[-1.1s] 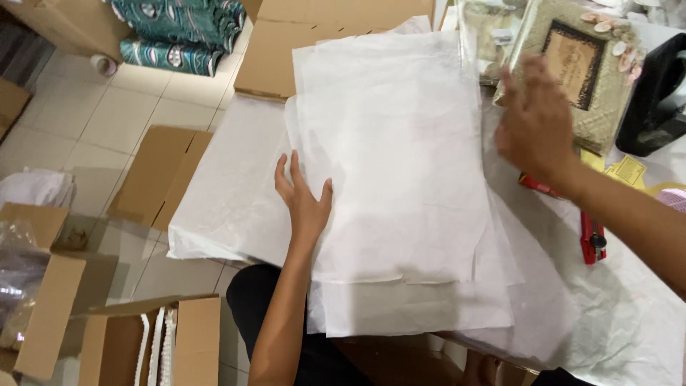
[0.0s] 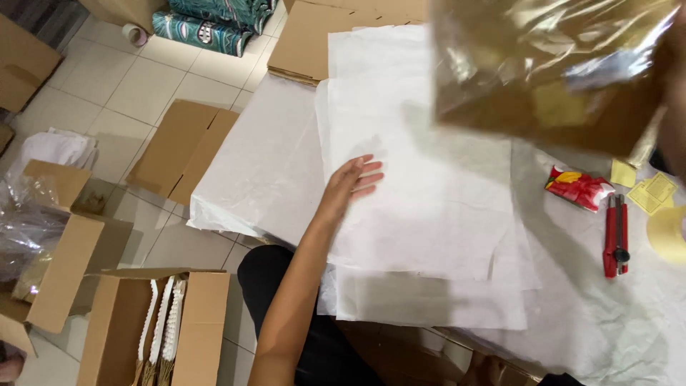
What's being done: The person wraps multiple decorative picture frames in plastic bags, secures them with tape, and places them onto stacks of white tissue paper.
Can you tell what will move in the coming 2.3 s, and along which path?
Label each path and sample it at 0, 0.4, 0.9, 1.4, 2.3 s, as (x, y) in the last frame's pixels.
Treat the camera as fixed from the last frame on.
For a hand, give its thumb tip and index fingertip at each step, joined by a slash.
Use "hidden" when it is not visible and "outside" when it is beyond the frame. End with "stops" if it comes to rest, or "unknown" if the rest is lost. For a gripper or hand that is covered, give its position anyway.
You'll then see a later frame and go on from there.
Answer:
plastic-wrapped picture frame with brown backing: (547, 66) (435, 143) (424, 152) (425, 148) (430, 152)
left hand: (359, 159)/(371, 155) (368, 173)/(356, 160) (378, 168)/(365, 161) (375, 174)/(359, 155) (380, 178)/(365, 161)
right hand: (656, 24)/(647, 50) (501, 94)/(500, 104) (458, 140)/(485, 116) (463, 135)/(486, 115) (468, 138)/(488, 117)

